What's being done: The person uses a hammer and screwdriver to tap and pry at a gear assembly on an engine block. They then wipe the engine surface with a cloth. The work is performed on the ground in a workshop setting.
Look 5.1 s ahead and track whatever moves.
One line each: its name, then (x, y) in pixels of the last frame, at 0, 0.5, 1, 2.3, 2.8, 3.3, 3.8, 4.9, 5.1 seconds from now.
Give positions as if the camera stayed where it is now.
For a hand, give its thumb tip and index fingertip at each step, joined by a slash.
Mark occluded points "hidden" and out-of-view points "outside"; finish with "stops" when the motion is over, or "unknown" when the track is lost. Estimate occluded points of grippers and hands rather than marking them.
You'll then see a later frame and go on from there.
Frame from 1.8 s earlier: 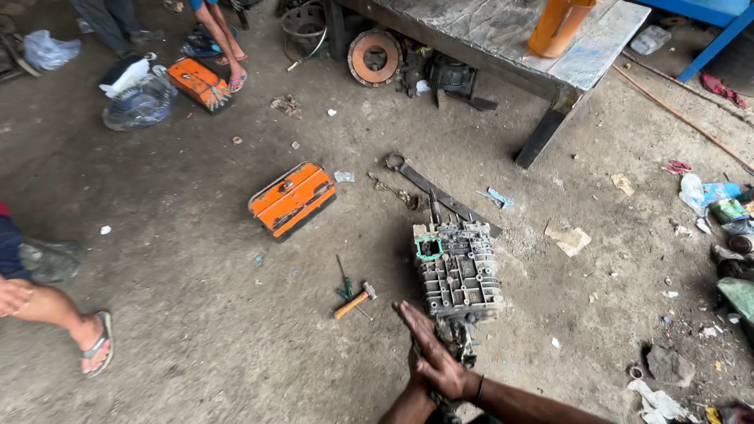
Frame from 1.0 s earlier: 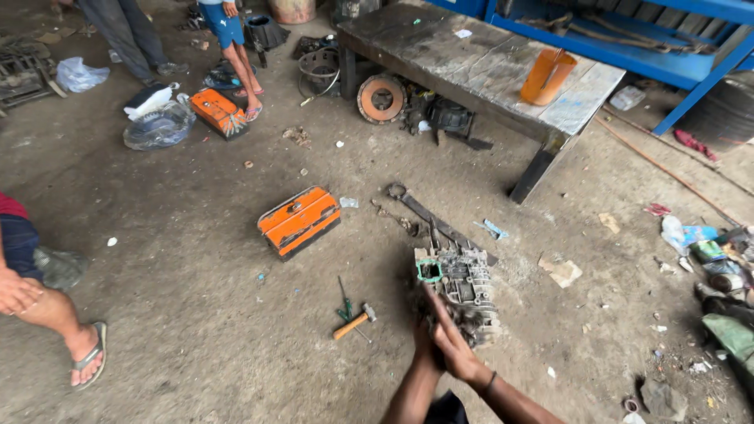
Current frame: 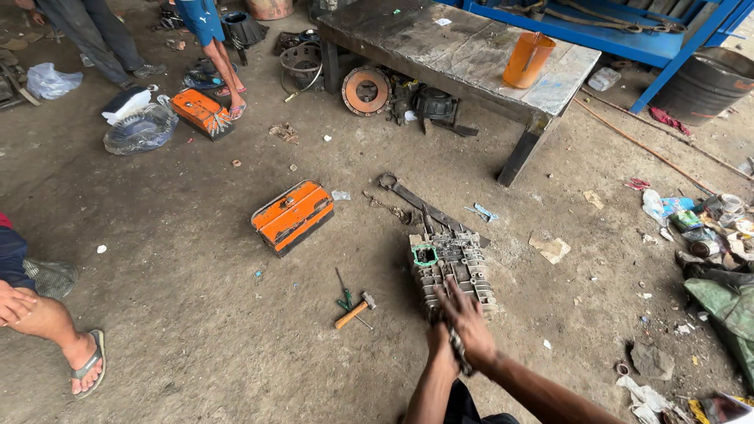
black and white patterned rag: (457, 345) (427, 332) (493, 316) (549, 345) (561, 357) (527, 417) (563, 395) (516, 388) (551, 318)
left hand: (439, 310)/(451, 307) (406, 305)/(435, 302) (471, 308)/(492, 312) (532, 332)/(549, 321) (527, 383)/(558, 383) (539, 400)/(552, 397) (517, 398)/(541, 380) (477, 337)/(509, 322) (486, 337)/(545, 334)
right hand: (452, 316)/(436, 288) (439, 352)/(435, 307) (496, 288)/(492, 295) (562, 360)/(549, 338) (573, 359)/(554, 348) (588, 404)/(549, 383) (589, 386)/(569, 359) (527, 379)/(528, 347) (559, 311)/(554, 297)

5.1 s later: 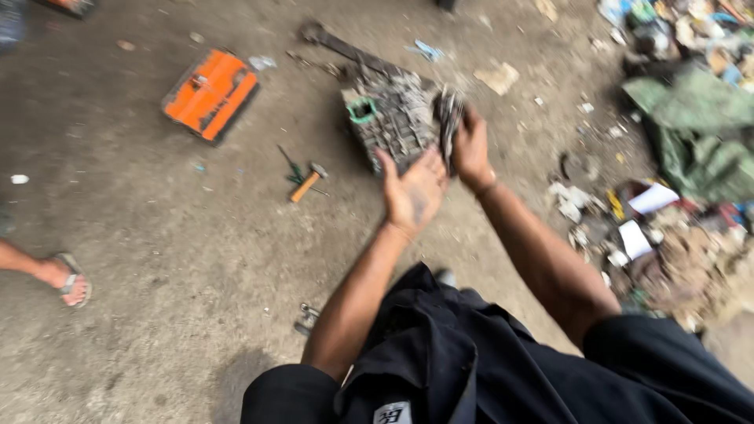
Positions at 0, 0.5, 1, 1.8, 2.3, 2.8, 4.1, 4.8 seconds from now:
black and white patterned rag: (449, 125) (427, 204) (442, 197) (493, 135) (436, 184) (494, 141) (481, 99) (470, 175)
left hand: (371, 154)/(437, 142) (427, 170)/(467, 165) (421, 161)/(443, 166) (381, 144)/(453, 125) (431, 166)/(474, 153) (417, 143)/(460, 121) (467, 185)/(487, 157) (449, 186)/(471, 165)
right hand: (453, 116)/(453, 103) (425, 208)/(408, 167) (462, 180)/(447, 166) (490, 136)/(490, 114) (455, 164)/(448, 143) (472, 139)/(474, 111) (488, 117)/(490, 101) (465, 161)/(464, 148)

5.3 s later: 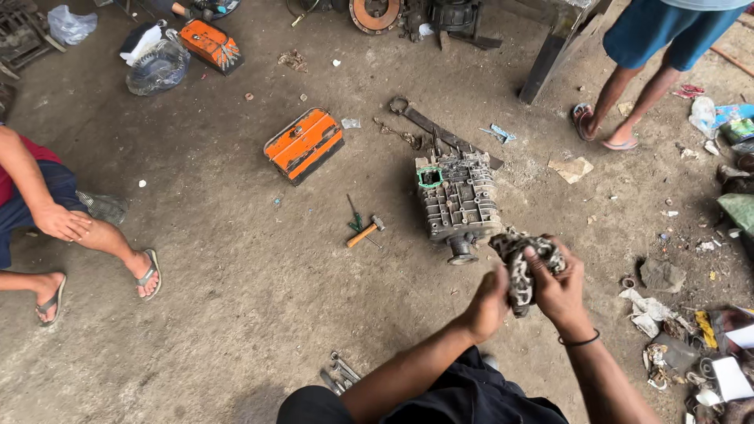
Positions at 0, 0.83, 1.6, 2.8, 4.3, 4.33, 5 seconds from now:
black and white patterned rag: (523, 261) (551, 256) (587, 247) (524, 316) (421, 279) (423, 279) (448, 287)
left hand: (501, 265)/(534, 276) (522, 274)/(515, 226) (505, 265)/(527, 253) (497, 284)/(518, 281) (415, 273)/(444, 263) (415, 273)/(445, 263) (432, 282)/(471, 280)
right hand: (525, 251)/(526, 250) (554, 256)/(554, 245) (609, 227)/(588, 226) (495, 323)/(467, 267) (420, 310)/(424, 262) (419, 313)/(424, 265) (457, 295)/(461, 278)

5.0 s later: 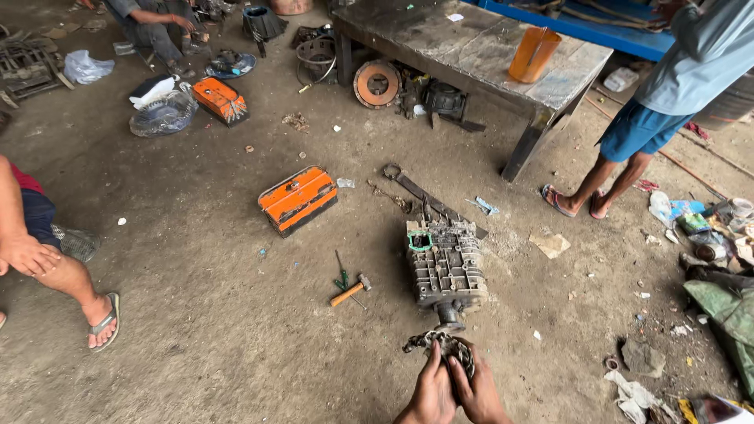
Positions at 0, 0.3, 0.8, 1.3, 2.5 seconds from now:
black and white patterned rag: (445, 350) (450, 351) (496, 346) (457, 333) (491, 374)
left hand: (432, 341)/(469, 344) (443, 350)/(463, 346) (463, 352)/(478, 355) (449, 338)/(451, 323) (467, 353)/(483, 349)
right hand: (453, 360)/(457, 342) (458, 364)/(464, 341) (508, 344)/(505, 340) (483, 364)/(451, 353) (501, 331)/(490, 344)

